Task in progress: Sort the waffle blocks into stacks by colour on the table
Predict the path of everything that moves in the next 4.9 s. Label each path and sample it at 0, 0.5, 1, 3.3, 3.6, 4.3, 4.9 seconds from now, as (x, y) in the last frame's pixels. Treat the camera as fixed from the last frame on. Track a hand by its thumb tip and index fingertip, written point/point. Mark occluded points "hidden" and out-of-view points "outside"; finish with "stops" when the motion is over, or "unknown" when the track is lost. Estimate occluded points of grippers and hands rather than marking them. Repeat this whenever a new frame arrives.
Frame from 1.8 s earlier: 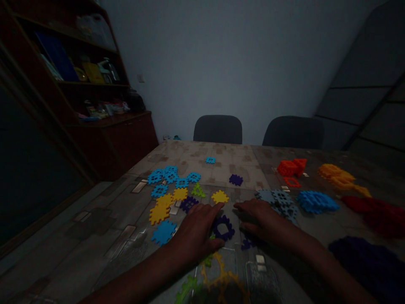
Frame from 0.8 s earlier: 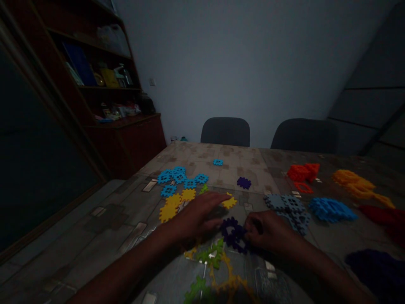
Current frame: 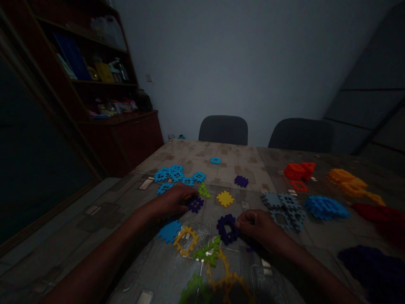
purple square waffle block with holes: (196, 204) (196, 205) (196, 206) hidden (268, 244) (370, 269) (311, 303)
right hand: (235, 225)/(242, 231) (240, 233)/(232, 216) (236, 240)/(223, 210) outside/(385, 250) outside/(376, 244) outside outside

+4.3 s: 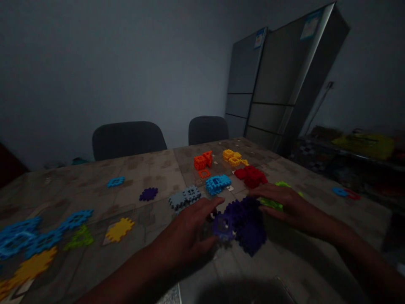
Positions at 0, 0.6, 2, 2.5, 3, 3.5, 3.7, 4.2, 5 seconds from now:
purple square waffle block with holes: (223, 226) (199, 287) hidden hidden hidden hidden hidden hidden hidden
left hand: (211, 241)/(223, 202) (188, 301)/(216, 278) (242, 219)/(246, 185) (214, 227)/(220, 201) (191, 222)/(198, 201) (192, 239)/(203, 225) (195, 240)/(207, 229) (219, 236)/(230, 235) (222, 238)/(234, 237)
right hand: (261, 208)/(249, 198) (272, 204)/(255, 192) (260, 209)/(248, 190) (262, 219)/(240, 196) (261, 217)/(237, 197) (249, 222)/(229, 201) (249, 220)/(227, 203) (261, 198)/(248, 187) (263, 219)/(245, 194)

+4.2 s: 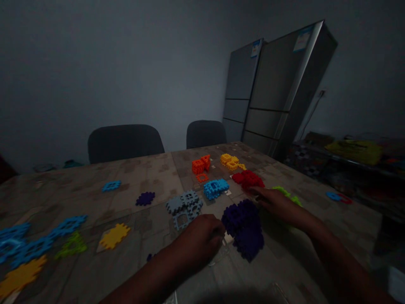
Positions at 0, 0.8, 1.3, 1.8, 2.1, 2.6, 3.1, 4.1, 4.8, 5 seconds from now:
left hand: (216, 241)/(227, 240) (219, 244)/(231, 242) (217, 251)/(228, 248) (204, 265)/(217, 258) (197, 290)/(213, 275) (194, 303)/(199, 286) (173, 299)/(190, 284) outside/(179, 286) (175, 248)/(187, 234) (194, 194)/(199, 184)
right hand: (258, 202)/(245, 191) (260, 224)/(242, 198) (256, 222)/(233, 201) (245, 211)/(231, 191) (227, 195)/(211, 179) (218, 194)/(202, 179) (216, 195)/(199, 180) (207, 200)/(194, 189) (228, 183)/(221, 186) (231, 195)/(225, 203)

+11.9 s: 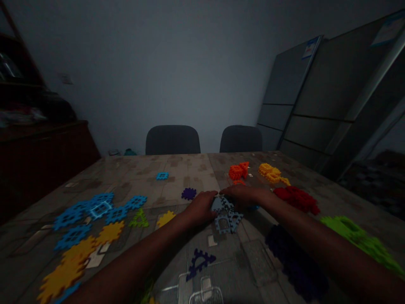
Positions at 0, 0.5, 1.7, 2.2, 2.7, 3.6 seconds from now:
left hand: (214, 215)/(218, 194) (206, 212)/(209, 203) (233, 206)/(232, 193) (207, 228)/(214, 225) unknown
right hand: (237, 208)/(220, 200) (242, 196)/(227, 188) (233, 200)/(229, 194) (242, 216)/(238, 213) (237, 230)/(235, 209) (241, 225)/(238, 215)

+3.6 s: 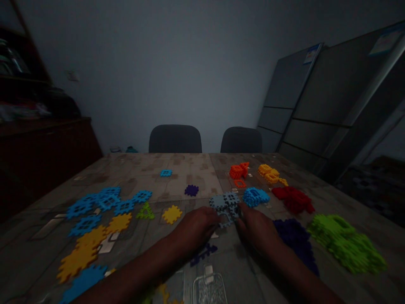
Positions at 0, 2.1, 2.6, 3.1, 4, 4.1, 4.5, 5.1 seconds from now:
yellow solid waffle block: (120, 223) (120, 223) (120, 223) (123, 223) (98, 238) (98, 239) (120, 234) (148, 236)
pair of yellow solid waffle blocks: (82, 252) (86, 251) (85, 231) hidden hidden hidden hidden hidden
left hand: (212, 227)/(221, 229) (73, 276)/(86, 252) (83, 227)/(89, 212) (117, 237)/(129, 217) (93, 251)/(106, 224) (92, 252)/(107, 225) (116, 247)/(129, 221) (133, 245)/(146, 218)

